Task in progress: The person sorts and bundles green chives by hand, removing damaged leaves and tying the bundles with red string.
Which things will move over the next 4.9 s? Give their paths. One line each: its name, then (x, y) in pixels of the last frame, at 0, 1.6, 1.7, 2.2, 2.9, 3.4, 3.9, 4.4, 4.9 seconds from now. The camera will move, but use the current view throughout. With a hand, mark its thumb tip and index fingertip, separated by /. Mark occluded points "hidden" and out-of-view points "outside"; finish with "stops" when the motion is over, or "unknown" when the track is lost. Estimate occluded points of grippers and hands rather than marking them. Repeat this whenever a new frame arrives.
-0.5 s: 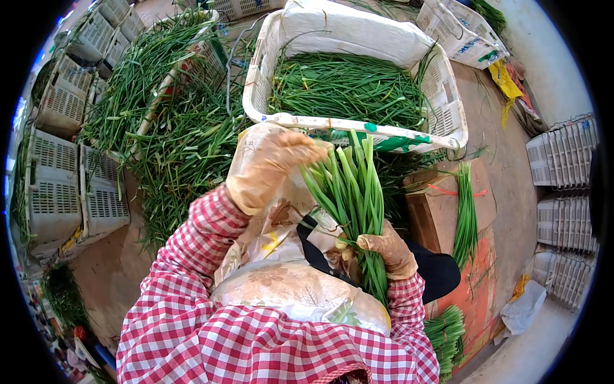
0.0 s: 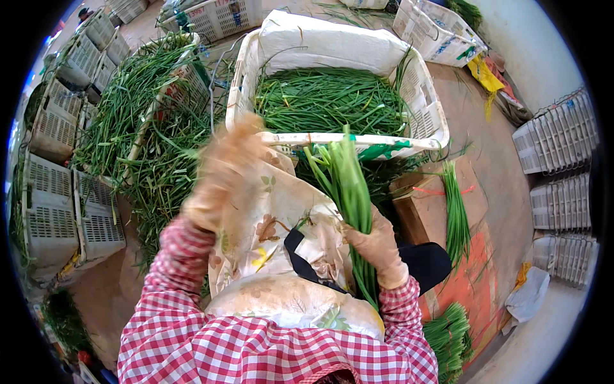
trimmed bunch of green chives: (355, 211) outside outside (519, 189) (457, 202) (461, 191) stops
right hand: (343, 226)/(354, 201) (409, 103)/(412, 80) (445, 66)/outside (512, 197)/(526, 172) (449, 197)/(472, 187) (385, 136)/(382, 117) (303, 147)/(300, 108) (304, 163)/(300, 129) (306, 166)/(303, 142)

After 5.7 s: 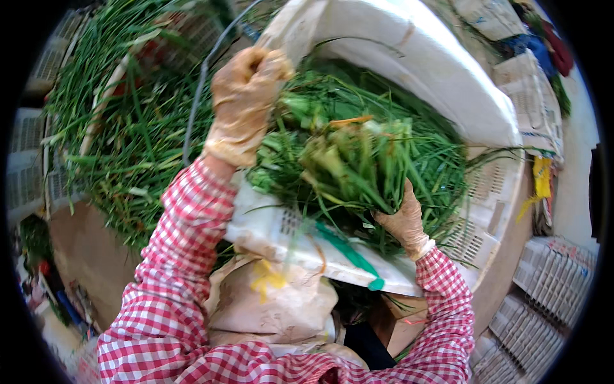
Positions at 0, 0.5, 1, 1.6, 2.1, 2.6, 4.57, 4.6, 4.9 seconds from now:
large bunch of untrimmed chives: (363, 173) (414, 164) (405, 155) (502, 359) (285, 330) (239, 296) (227, 313) (227, 313) (233, 313)
left hand: (281, 55)/(282, 64) (401, 172)/(401, 137) (371, 162)/(387, 153) outside/(494, 297) (204, 339)/(233, 328) (179, 319)/(199, 317) (181, 327)/(207, 301) (180, 326)/(206, 300) (176, 323)/(200, 298)
right hand: (374, 211)/(395, 173) (403, 194)/(422, 170) (408, 189)/(426, 154) unknown

